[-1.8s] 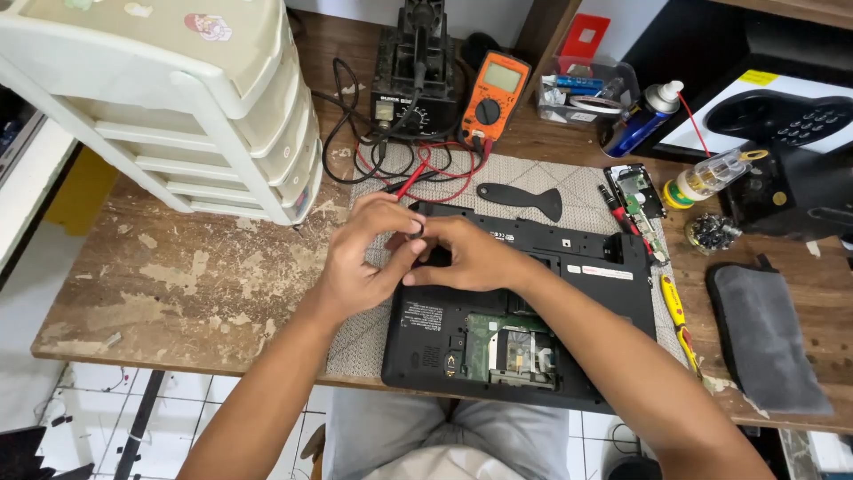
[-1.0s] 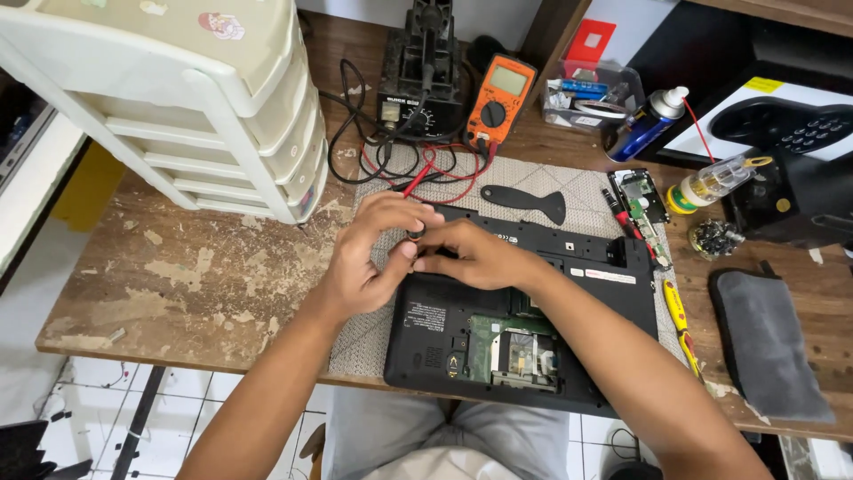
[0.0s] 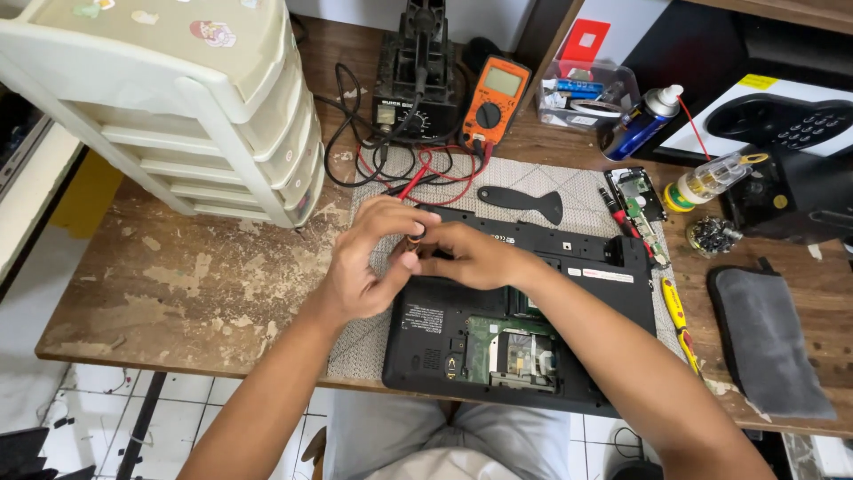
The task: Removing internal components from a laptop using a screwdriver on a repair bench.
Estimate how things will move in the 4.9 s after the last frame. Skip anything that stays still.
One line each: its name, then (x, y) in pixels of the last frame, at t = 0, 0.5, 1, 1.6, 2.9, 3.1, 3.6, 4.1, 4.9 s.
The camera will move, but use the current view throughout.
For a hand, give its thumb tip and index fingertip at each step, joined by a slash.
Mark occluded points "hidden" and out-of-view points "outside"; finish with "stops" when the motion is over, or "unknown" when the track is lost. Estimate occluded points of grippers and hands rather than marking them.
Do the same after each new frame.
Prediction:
left hand: (423, 255)/(426, 234) (417, 253)/(414, 234) (431, 255)/(415, 234) (417, 240)/(420, 230) (426, 248)/(407, 233) (414, 239)/(419, 230) (418, 244)/(419, 230) (421, 243)/(422, 232) (412, 240)/(419, 230)

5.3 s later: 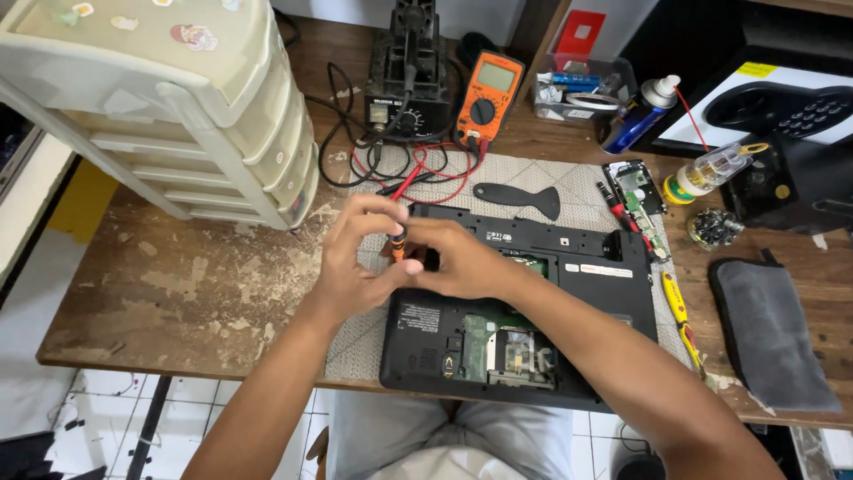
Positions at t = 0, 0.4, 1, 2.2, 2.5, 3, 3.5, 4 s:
left hand: (425, 260)/(403, 233) (410, 241)/(406, 234) (419, 242)/(406, 229) (413, 239)/(403, 233) (410, 243)/(402, 230) (391, 252)/(401, 234) stops

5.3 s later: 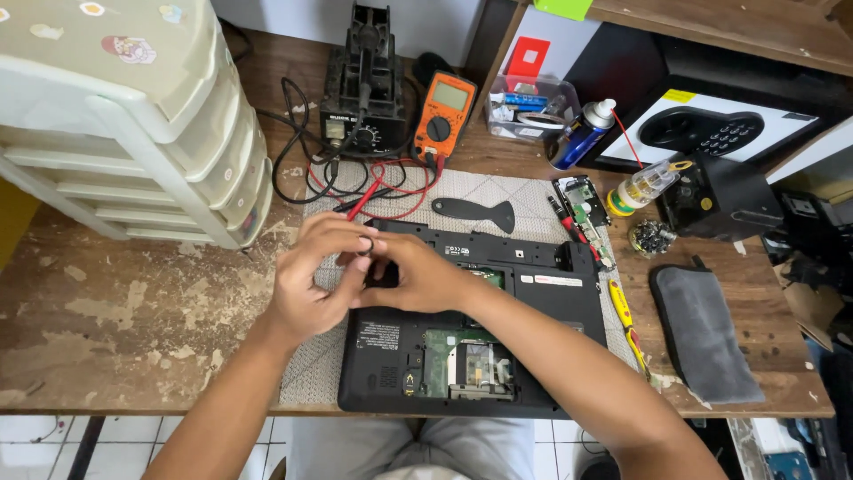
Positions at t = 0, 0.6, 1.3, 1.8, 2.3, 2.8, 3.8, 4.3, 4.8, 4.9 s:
orange and black precision screwdriver: (364, 252) (361, 258) (353, 266) (330, 251) (354, 261) (385, 249) (454, 322) (431, 344) (386, 379) (378, 384)
left hand: (369, 256)/(369, 248) (375, 261)/(367, 251) (383, 272)/(360, 247) (309, 238)/(298, 227) (343, 250)/(319, 232) (365, 284)/(351, 232) (423, 414)/(411, 339) (349, 385)/(355, 316) (341, 378)/(370, 332) (343, 377)/(374, 334)
right hand: (348, 301)/(346, 268) (349, 301)/(351, 276) (357, 281)/(353, 279) (357, 299)/(345, 270) (363, 282)/(367, 257) (381, 273)/(368, 258) (439, 329)/(440, 322) (415, 352)/(430, 317) (360, 392)/(378, 340) (353, 399)/(368, 352)

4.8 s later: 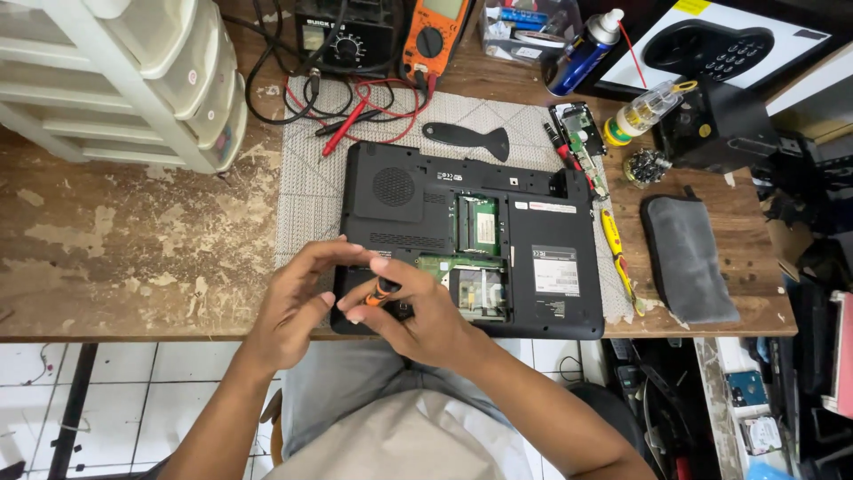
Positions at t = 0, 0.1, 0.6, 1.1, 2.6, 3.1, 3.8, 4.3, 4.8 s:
orange and black precision screwdriver: (377, 296) (370, 301) (361, 301) (353, 313) hidden (374, 328) (355, 318) (362, 310) (352, 301)
left hand: (331, 297)/(359, 252) (333, 296)/(364, 254) (330, 312)/(339, 259) (376, 309)/(361, 314) (318, 369)/(373, 332) (317, 366)/(377, 334) (336, 357)/(377, 310) (352, 329)/(372, 309) (384, 312)/(359, 301)
right hand: (352, 310)/(369, 256) (344, 317)/(358, 268) (345, 322)/(360, 261) (358, 321)/(353, 280) (475, 249)/(372, 282) (469, 292)/(377, 322) (349, 341)/(363, 308) (349, 324)/(367, 304) (349, 320)/(340, 315)

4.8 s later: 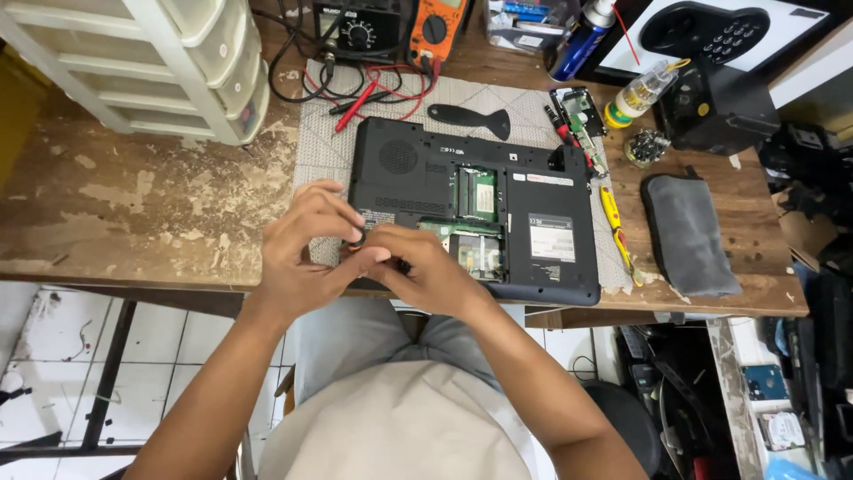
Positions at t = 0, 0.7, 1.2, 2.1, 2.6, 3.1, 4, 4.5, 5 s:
orange and black precision screwdriver: (357, 243) (356, 258) (354, 256) (370, 234) (361, 226) (370, 230) (366, 239) stops
left hand: (385, 249)/(362, 237) (354, 256)/(359, 254) (353, 256)/(357, 249) (395, 240)/(370, 228) (389, 229)/(364, 220) (386, 232)/(370, 229) (365, 237)/(364, 241) (371, 234)/(363, 237) (378, 240)/(363, 238)
right hand: (356, 265)/(347, 259) (364, 264)/(350, 264) (360, 260)/(343, 254) (360, 245)/(363, 241) (359, 263)/(351, 239) (369, 257)/(363, 245) (369, 266)/(369, 260) (366, 261)/(362, 255) (364, 274)/(360, 252)

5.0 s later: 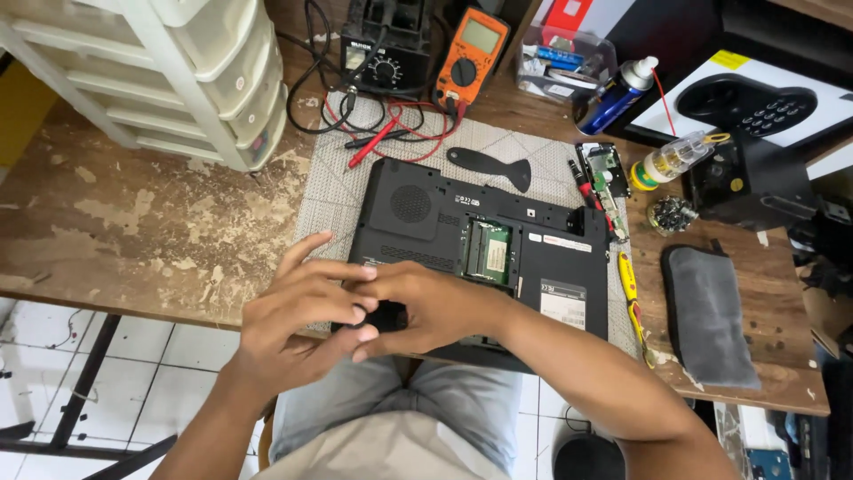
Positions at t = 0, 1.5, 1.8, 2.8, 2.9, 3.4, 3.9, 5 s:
orange and black precision screwdriver: (359, 316) (356, 322) (363, 325) (350, 305) (338, 311) (350, 313) (347, 315) (344, 324)
left hand: (374, 324)/(358, 322) (387, 365)/(354, 330) (364, 336)/(362, 337) (366, 314)/(350, 313) (371, 319)/(335, 319) (370, 319)/(348, 318) (372, 322)/(344, 322) (373, 336)/(337, 326)
right hand: (355, 356)/(354, 327) (354, 349)/(359, 330) (357, 354)/(350, 333) (357, 334)/(324, 322) (348, 367)/(325, 319) (351, 346)/(331, 319) (349, 350)/(335, 318) (356, 347)/(340, 319)

